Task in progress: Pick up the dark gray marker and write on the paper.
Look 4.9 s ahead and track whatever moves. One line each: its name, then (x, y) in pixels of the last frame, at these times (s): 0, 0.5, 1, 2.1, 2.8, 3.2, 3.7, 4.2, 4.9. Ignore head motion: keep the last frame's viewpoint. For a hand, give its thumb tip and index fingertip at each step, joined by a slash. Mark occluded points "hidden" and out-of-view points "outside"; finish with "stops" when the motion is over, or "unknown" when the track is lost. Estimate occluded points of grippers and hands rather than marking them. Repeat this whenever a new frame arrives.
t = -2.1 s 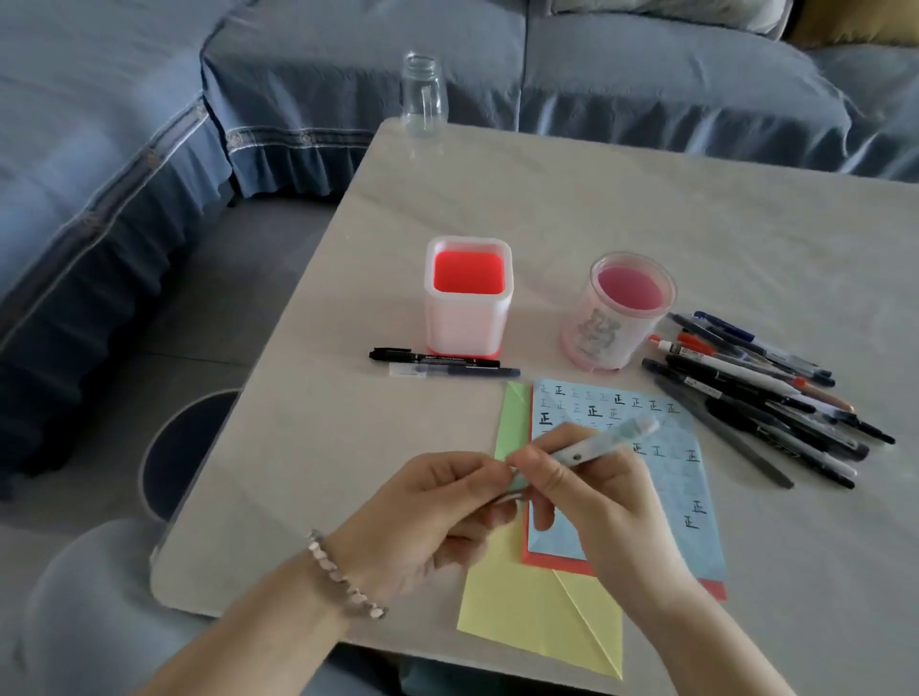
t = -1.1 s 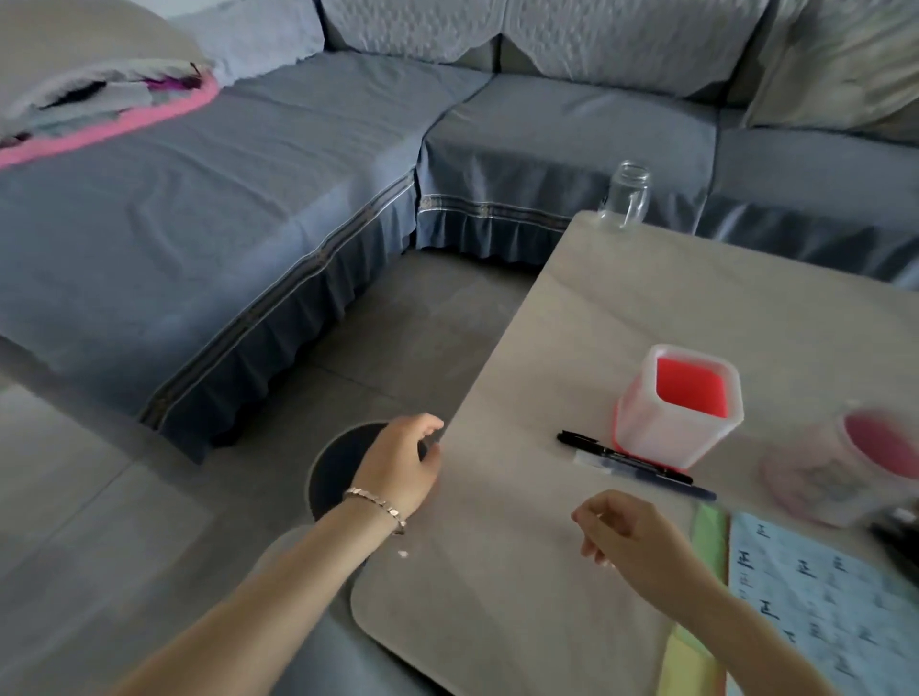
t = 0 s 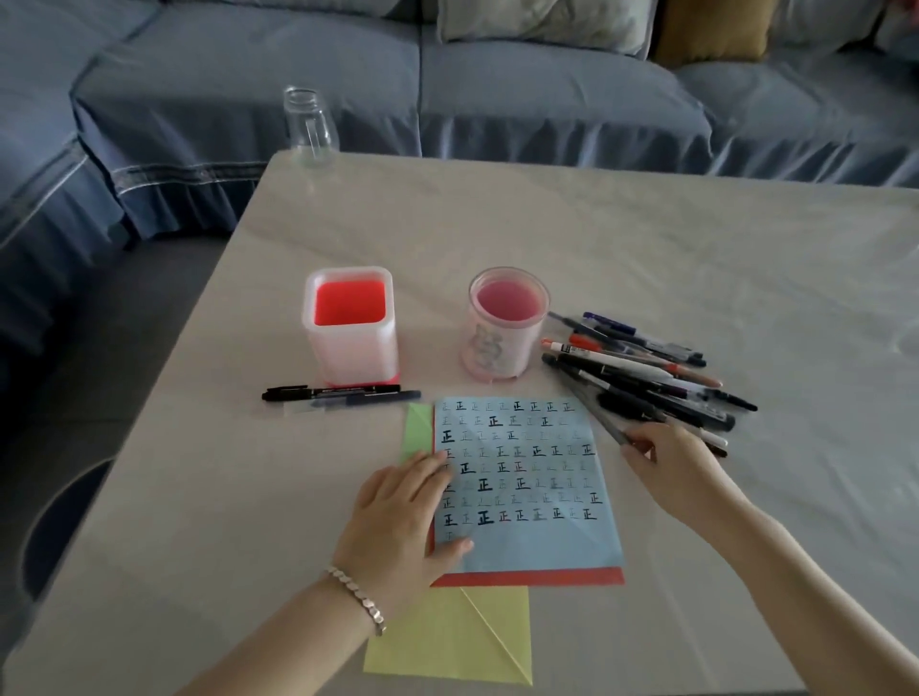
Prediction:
dark gray marker: (599, 413) (585, 463) (574, 476) (590, 510) (541, 531) (535, 531) (537, 530) (538, 531) (527, 529)
left hand: (475, 539)/(451, 490) (532, 481)/(543, 482) (518, 513)/(501, 517) (451, 590)/(470, 550) (451, 595)/(469, 559) stops
right hand: (624, 444)/(620, 452) (510, 461)/(514, 491) (501, 465)/(525, 510) (520, 474)/(532, 513) (491, 499)/(503, 543) (488, 501)/(499, 544) (492, 503)/(501, 545) (498, 501)/(509, 545) (488, 505)/(500, 548)

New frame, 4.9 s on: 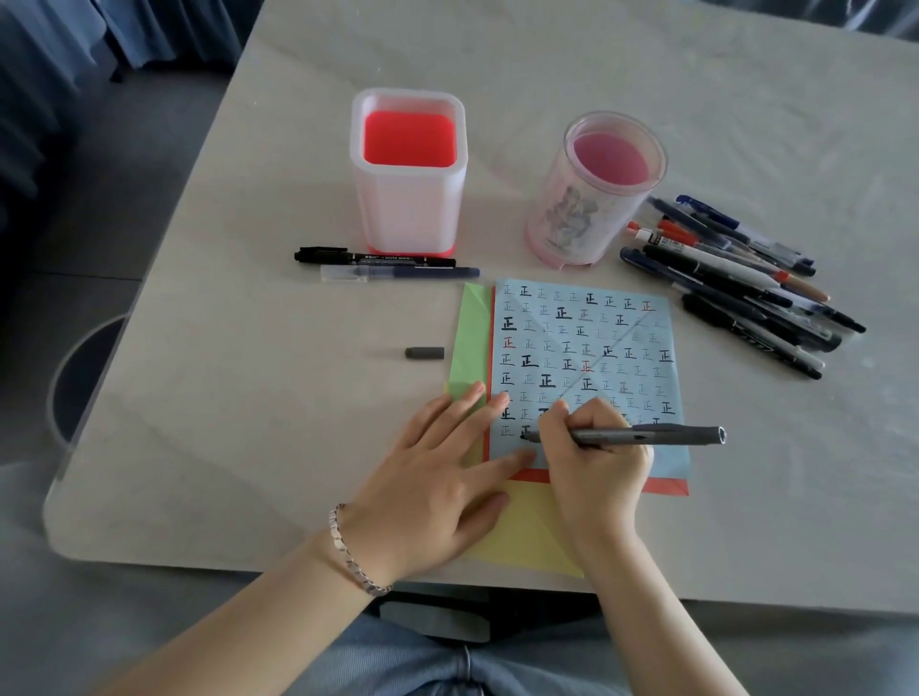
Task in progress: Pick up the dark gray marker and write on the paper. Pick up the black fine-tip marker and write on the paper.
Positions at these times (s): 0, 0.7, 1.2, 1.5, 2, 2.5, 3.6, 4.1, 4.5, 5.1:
dark gray marker: (625, 435) (669, 426) (704, 395) (719, 394) (714, 419) (614, 366) (397, 294) stops
dark gray marker cap: (425, 353) (433, 354) (498, 371) (529, 397) (564, 421) hidden hidden hidden hidden hidden
black fine-tip marker: (752, 336) (752, 336) (752, 336) (752, 336) (752, 336) (752, 336) (647, 389) (636, 407) (630, 425) (682, 435)
black marker cap: hidden hidden hidden hidden hidden hidden hidden (570, 428) (552, 457) (445, 368)
left hand: (504, 486)/(521, 453) (440, 371)/(438, 335) (506, 381)/(508, 373) (554, 418)/(553, 390) (584, 424)/(606, 425) (555, 378)/(557, 371) (608, 402)/(603, 381) (611, 425)/(621, 441) (633, 463)/(629, 442) (476, 402)/(486, 369)
right hand: (555, 403)/(571, 449) (585, 383)/(590, 417) (667, 349)/(642, 382) (672, 345)/(656, 392) (646, 375)/(634, 419) (616, 400)/(614, 404) (625, 391)/(609, 379) (591, 370)/(605, 418) (592, 386)/(636, 447) (652, 394)/(620, 399)

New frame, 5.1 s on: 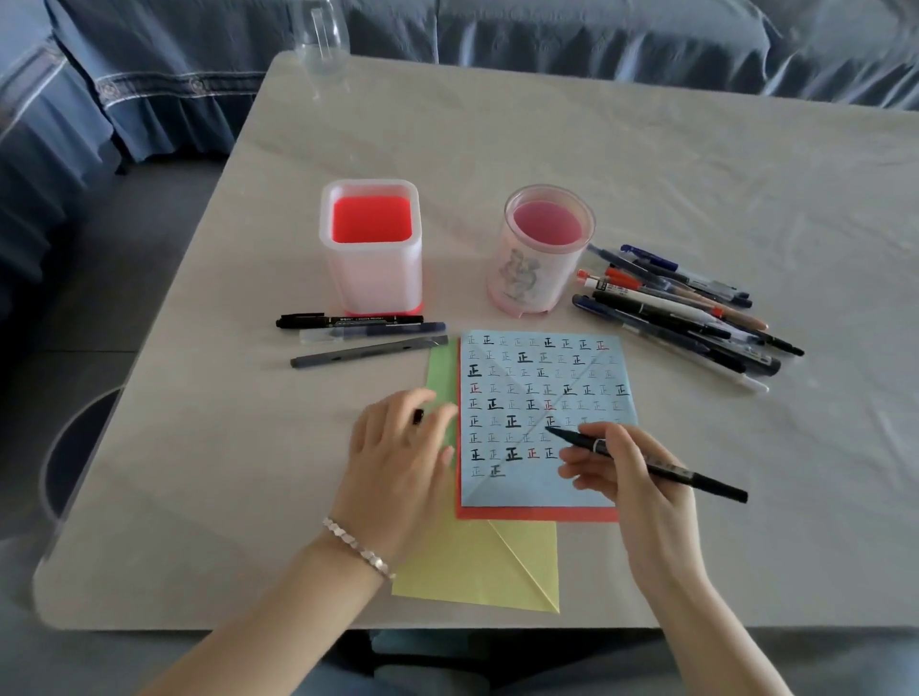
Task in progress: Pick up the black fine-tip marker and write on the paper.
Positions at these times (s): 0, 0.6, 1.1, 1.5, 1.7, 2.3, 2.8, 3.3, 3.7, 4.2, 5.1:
black fine-tip marker: (646, 464) (601, 466) (595, 473) (595, 473) (595, 473) (598, 474) (592, 473) (616, 477) (642, 457) (635, 445) (630, 453)
black marker cap: (416, 416) (396, 415) (396, 415) (396, 415) (396, 415) (396, 415) (396, 415) (396, 415) (407, 418) (456, 436) (526, 460)
left hand: (444, 446)/(452, 414) (499, 549)/(512, 498) (500, 546)/(510, 495) (501, 546)/(511, 496) (501, 546)/(508, 496) (501, 544)/(510, 495) (501, 544)/(510, 495) (501, 545)/(511, 497) (412, 426)/(410, 394) (491, 448)/(480, 430) (563, 458)/(540, 475)
right hand: (602, 427)/(572, 433) (549, 426)/(564, 481) (545, 434)/(559, 484) (547, 433)/(559, 481) (548, 436)/(560, 482) (550, 441)/(562, 485) (542, 443)/(559, 485) (565, 438)/(574, 484) (571, 415)/(584, 449) (628, 394)/(586, 441) (583, 403)/(582, 464)

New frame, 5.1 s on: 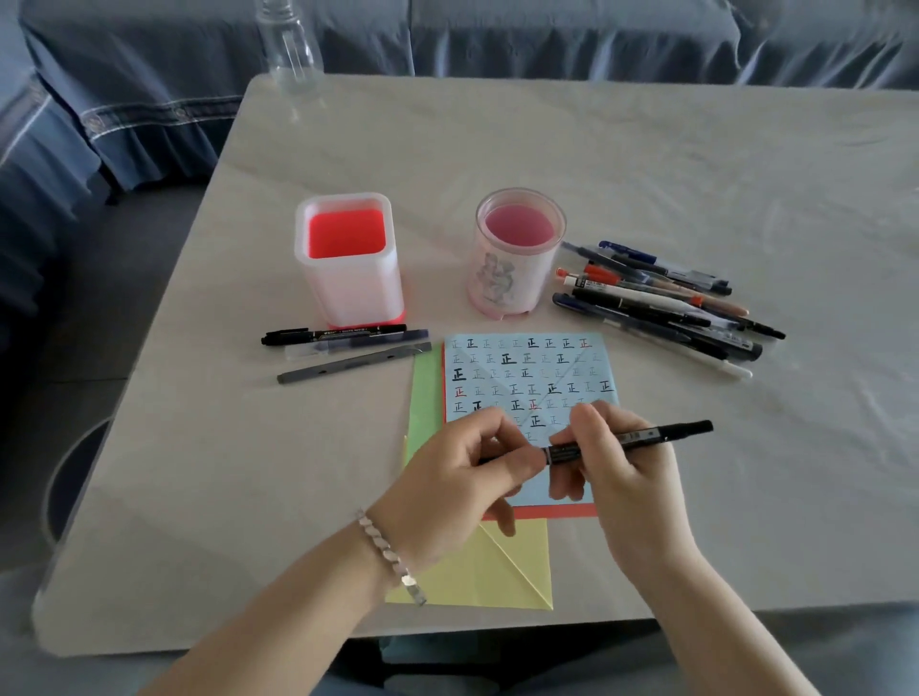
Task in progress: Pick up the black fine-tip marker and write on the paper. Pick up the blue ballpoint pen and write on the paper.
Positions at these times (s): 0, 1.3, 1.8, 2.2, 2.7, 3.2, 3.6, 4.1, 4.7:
black fine-tip marker: (600, 445) (358, 378) stops
blue ballpoint pen: (639, 326) (603, 324) (540, 448) (601, 431) (627, 427) (673, 413) (680, 439) (632, 475) (621, 467)
left hand: (542, 455)/(520, 473) (440, 390)/(436, 344) (521, 430)/(532, 412) (501, 459)/(474, 392) (507, 480)/(472, 410) (506, 494)/(484, 418) (506, 488)/(490, 431) stops
right hand: (559, 399)/(561, 459) (615, 334)/(607, 314) (517, 452)/(493, 458) (589, 371)/(566, 384) (648, 322)/(610, 371) (700, 344)/(613, 399) (593, 407)/(591, 423) (553, 433)/(558, 478) (546, 435)/(552, 476)

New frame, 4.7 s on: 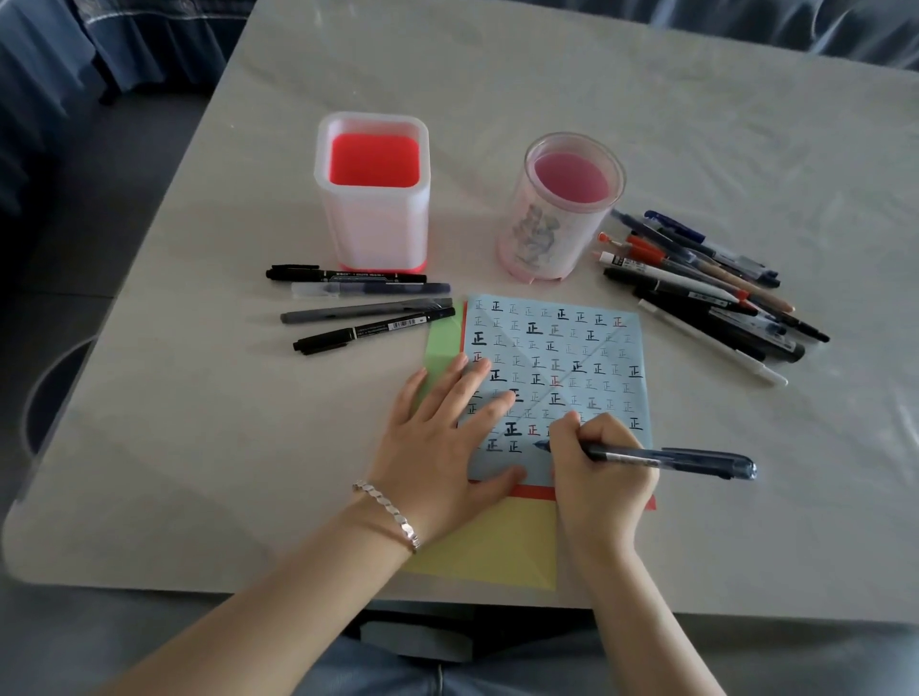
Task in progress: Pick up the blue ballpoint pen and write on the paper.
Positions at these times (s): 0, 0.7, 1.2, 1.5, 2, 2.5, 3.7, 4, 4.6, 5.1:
blue ballpoint pen: (646, 458) (645, 455) (650, 458) (642, 454) (651, 459) (717, 417) (668, 437) (646, 430) (541, 417) (368, 290)
left hand: (521, 463)/(505, 396) (521, 461)/(504, 395) (520, 462)/(504, 394) (521, 460)/(504, 394) (520, 463)/(504, 395) (517, 464)/(503, 397) (518, 465)/(506, 392) (517, 466)/(505, 393) (512, 421)/(531, 366) (376, 326)/(375, 297)
right hand: (566, 414)/(569, 458) (564, 416)/(564, 457) (567, 419)/(566, 458) (562, 422)/(563, 461) (574, 425)/(573, 465) (681, 380)/(633, 409) (702, 332)/(697, 425) (664, 335)/(623, 390) (512, 424)/(502, 416) (571, 399)/(564, 391)

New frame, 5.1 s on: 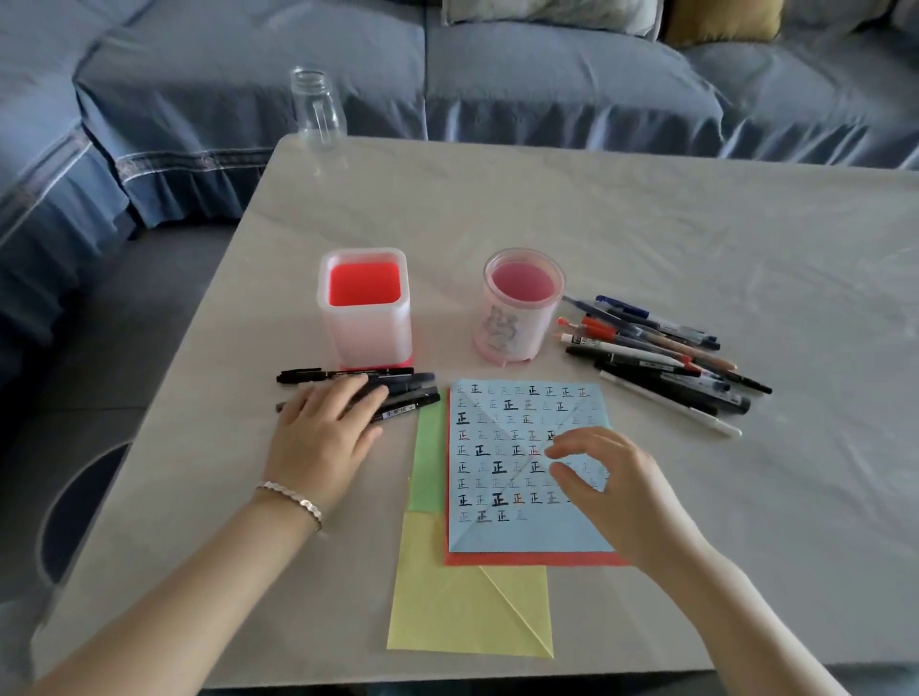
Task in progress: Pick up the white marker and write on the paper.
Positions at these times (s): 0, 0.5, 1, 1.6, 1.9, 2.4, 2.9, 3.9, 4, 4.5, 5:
white marker: (671, 403) (668, 415) (635, 406) (647, 478) (675, 486) (669, 509) (639, 525) (638, 520) (636, 519) (644, 542) (659, 538)
white marker cap: hidden hidden (549, 442) (532, 512) (419, 448) (407, 460) stops
left hand: (372, 416)/(371, 390) (390, 416)/(402, 400) (559, 456)/(569, 431) (527, 505)/(501, 523) (403, 458)/(417, 455) (508, 568)/(531, 529) (511, 572)/(533, 539) stops
right hand: (546, 466)/(539, 459) (669, 407)/(662, 392) (595, 403)/(596, 417) (554, 463)/(594, 496) (605, 445)/(635, 479) (584, 456)/(578, 492) (570, 482)/(587, 530) (567, 487)/(589, 529) (568, 495)/(591, 531) (570, 522)/(564, 522) (589, 526)/(583, 529)

